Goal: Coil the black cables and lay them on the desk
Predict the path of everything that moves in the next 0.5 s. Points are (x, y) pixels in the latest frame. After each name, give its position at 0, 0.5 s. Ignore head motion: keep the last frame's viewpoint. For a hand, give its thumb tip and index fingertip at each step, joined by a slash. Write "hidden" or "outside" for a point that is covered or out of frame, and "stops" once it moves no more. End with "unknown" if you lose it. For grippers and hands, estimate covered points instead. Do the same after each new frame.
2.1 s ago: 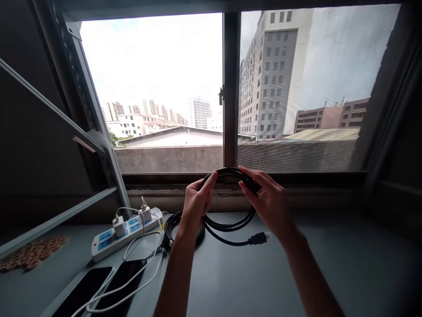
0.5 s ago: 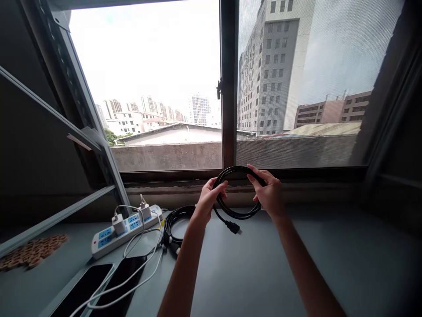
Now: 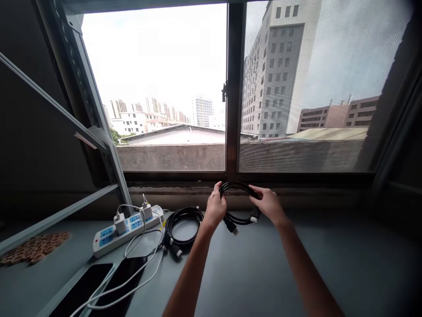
black HDMI cable: (239, 204) (239, 228)
left hand: (223, 197)/(221, 184) (223, 227)/(221, 209)
right hand: (251, 197)/(248, 186) (243, 217)/(243, 213)

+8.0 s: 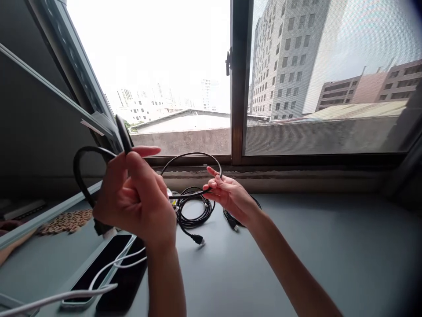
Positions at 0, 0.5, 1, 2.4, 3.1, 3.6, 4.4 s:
black HDMI cable: (155, 176) (152, 165) (160, 159) (306, 195) (290, 197) (270, 193) (246, 180)
right hand: (213, 176)/(208, 169) (235, 163)/(226, 161) (292, 144)/(287, 143) (288, 158)/(292, 147) (276, 172)/(275, 157) (254, 171)/(250, 160) (345, 145)/(320, 128)

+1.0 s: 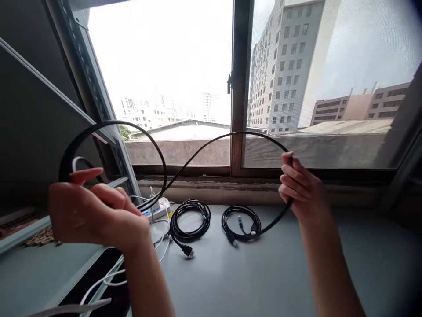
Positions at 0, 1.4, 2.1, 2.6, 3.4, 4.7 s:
black HDMI cable: (168, 172) (305, 210) (289, 212) (270, 207) (248, 194) (230, 215)
right hand: (290, 160)/(285, 159) (287, 174)/(290, 163) (276, 187)/(275, 172) (255, 185)/(251, 173) (336, 166)/(314, 148) (240, 208)/(231, 170)

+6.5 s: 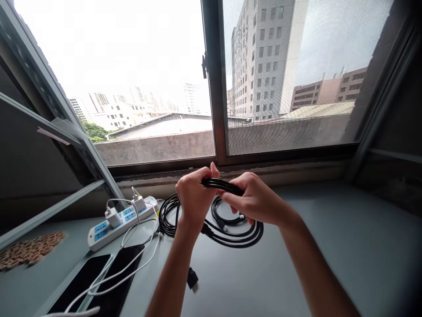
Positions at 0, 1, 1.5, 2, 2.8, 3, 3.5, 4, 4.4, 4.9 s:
black HDMI cable: (228, 216) (221, 151) (222, 167) (226, 174) (222, 185) (218, 187) (219, 195) (222, 193) (228, 190) (234, 209)
left hand: (214, 166)/(210, 188) (203, 158)/(213, 171) (195, 159)/(192, 176) (190, 151)/(201, 169) (214, 164)/(214, 167) (210, 164)/(208, 175) (206, 157)/(197, 180) (211, 161)/(210, 179) (215, 179)/(212, 181) (215, 203)/(217, 194)
right hand: (222, 196)/(235, 211) (254, 152)/(249, 174) (241, 157)/(248, 130) (245, 154)/(239, 139) (235, 155)/(231, 152) (230, 160)/(226, 164) (221, 177)/(215, 161) (235, 159)/(235, 155) (240, 165)/(241, 160) (239, 196)/(238, 192)

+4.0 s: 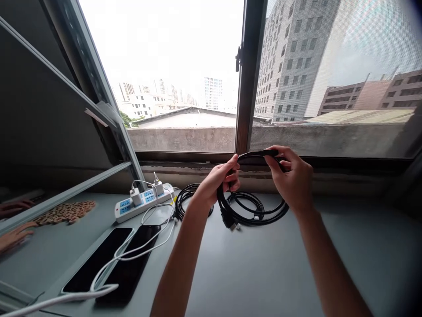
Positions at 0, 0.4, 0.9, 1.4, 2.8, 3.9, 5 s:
black HDMI cable: (254, 188) (252, 187) (249, 208) stops
black HDMI cable: (191, 203) (191, 203) (191, 203) (191, 203) (196, 202) hidden outside
left hand: (241, 156)/(237, 173) (237, 175)/(233, 177) (230, 199)/(232, 191) (229, 197)/(231, 200) (199, 183)/(198, 180) (221, 152)/(221, 145) (237, 237)/(232, 239)
right hand: (266, 157)/(265, 153) (265, 164)/(266, 159) (255, 196)/(255, 192) (252, 196)/(254, 194) (259, 164)/(256, 164) (265, 161)/(251, 167) (359, 231)/(370, 264)

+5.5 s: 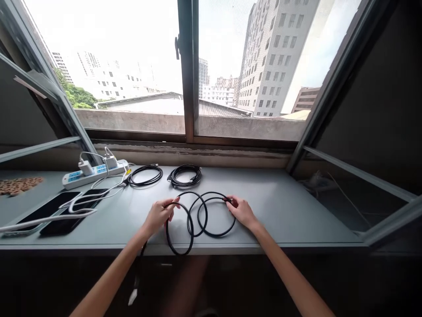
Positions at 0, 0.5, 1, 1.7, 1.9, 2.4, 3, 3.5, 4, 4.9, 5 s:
black HDMI cable: (196, 220) (202, 219) (202, 219) (203, 225) (195, 228) (183, 199) (176, 176) (146, 153) (156, 150) (156, 163) (156, 159)
left hand: (179, 199)/(178, 210) (182, 209)/(184, 213) (186, 209)/(186, 209) (185, 213)/(185, 216) (179, 211)/(180, 218) (164, 151)/(169, 154) (143, 127)/(147, 131) (126, 126)/(128, 130) (111, 115)/(128, 130) (158, 136)/(140, 148) (155, 133)/(139, 147)
right hand: (227, 203)/(224, 202) (228, 205)/(228, 198) (226, 206)/(230, 203) (227, 209)/(228, 206) (223, 208)/(226, 205) (203, 196)/(205, 201) (183, 203)/(179, 203) (198, 114)/(205, 134) (213, 116)/(207, 119) (151, 153)/(159, 145) (150, 149)/(159, 142)

